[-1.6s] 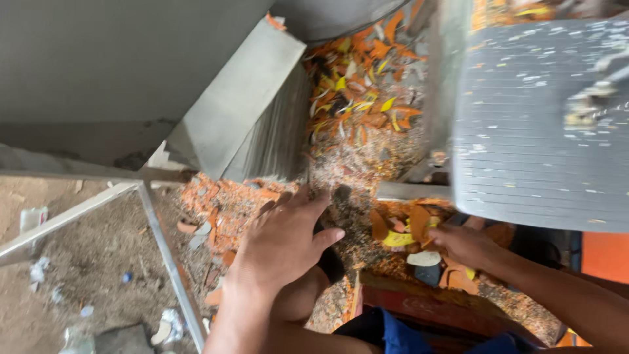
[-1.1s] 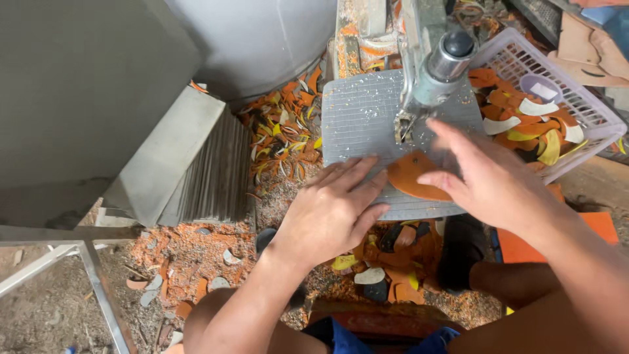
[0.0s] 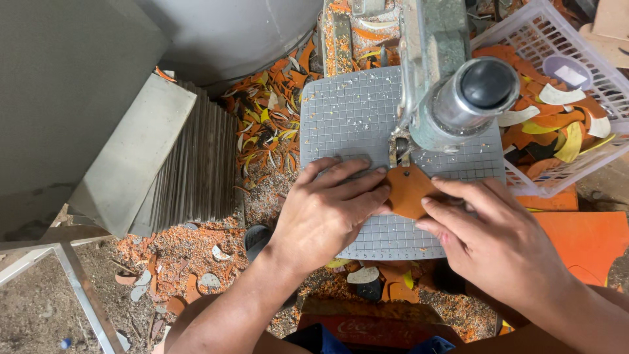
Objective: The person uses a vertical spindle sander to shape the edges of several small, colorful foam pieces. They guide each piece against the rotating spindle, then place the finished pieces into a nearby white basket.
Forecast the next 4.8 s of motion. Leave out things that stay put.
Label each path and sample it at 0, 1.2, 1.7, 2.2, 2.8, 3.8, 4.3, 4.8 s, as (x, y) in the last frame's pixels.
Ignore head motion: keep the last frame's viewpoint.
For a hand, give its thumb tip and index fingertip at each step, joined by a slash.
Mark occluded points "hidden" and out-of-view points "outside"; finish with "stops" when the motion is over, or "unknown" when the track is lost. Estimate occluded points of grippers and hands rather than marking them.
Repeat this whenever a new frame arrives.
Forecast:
orange foam piece: (409, 191) (409, 189) (408, 189) (401, 187) (396, 190) (393, 173) (401, 177) (400, 171)
left hand: (380, 212)/(383, 192) (378, 210)/(381, 192) (376, 208)/(380, 190) (380, 209)/(370, 189) (373, 208)/(365, 186) (374, 184)/(365, 157) (420, 229)/(383, 188) (414, 216)/(381, 178)
right hand: (431, 231)/(427, 205) (435, 226)/(425, 196) (442, 225)/(424, 195) (429, 224)/(414, 192) (411, 220)/(405, 195) (397, 211)/(398, 188) (442, 214)/(440, 174) (430, 210)/(448, 176)

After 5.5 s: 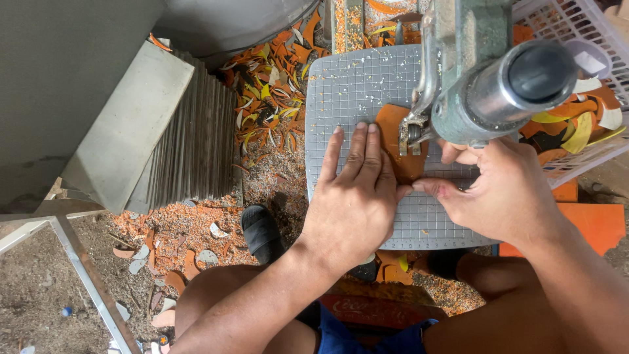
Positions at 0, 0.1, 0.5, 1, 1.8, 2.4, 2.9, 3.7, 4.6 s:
orange foam piece: (398, 145) (398, 144) (398, 135) (397, 125) (394, 111) (399, 105) (403, 103) (437, 136) (404, 169)
left hand: (407, 188)/(379, 148) (406, 188)/(379, 148) (397, 183)/(378, 146) (386, 172)/(375, 137) (394, 167)/(378, 139) (393, 159)/(379, 138) (393, 154)/(383, 130) (352, 148)/(358, 117) (337, 143)/(324, 118)
right hand: (421, 185)/(445, 150) (421, 185)/(447, 158) (411, 181)/(447, 155) (405, 168)/(440, 151) (437, 131)/(440, 113) (445, 128)/(448, 112) (438, 123)/(451, 107) (457, 149)/(459, 129) (401, 197)/(414, 156)

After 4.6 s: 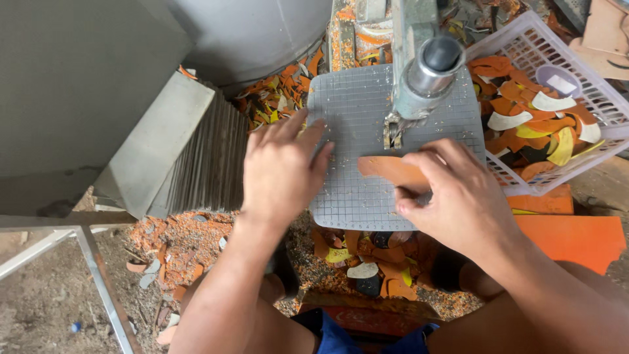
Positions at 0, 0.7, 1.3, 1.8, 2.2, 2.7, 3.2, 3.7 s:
orange fan-shaped foam piece: hidden hidden hidden (377, 256) (401, 182) (399, 177) stops
left hand: (336, 149)/(325, 128) (358, 194)/(345, 146) (357, 197)/(343, 151) (344, 189)/(335, 156) (370, 206)/(369, 176) (372, 191)/(373, 174) (365, 186)/(375, 168) (366, 179)/(371, 163)
right hand: (394, 197)/(404, 160) (514, 185)/(525, 184) (347, 242)/(354, 220) (394, 259)/(372, 239) (433, 208)/(428, 177) (420, 209)/(411, 187) (415, 209)/(407, 188) (408, 207)/(401, 185)

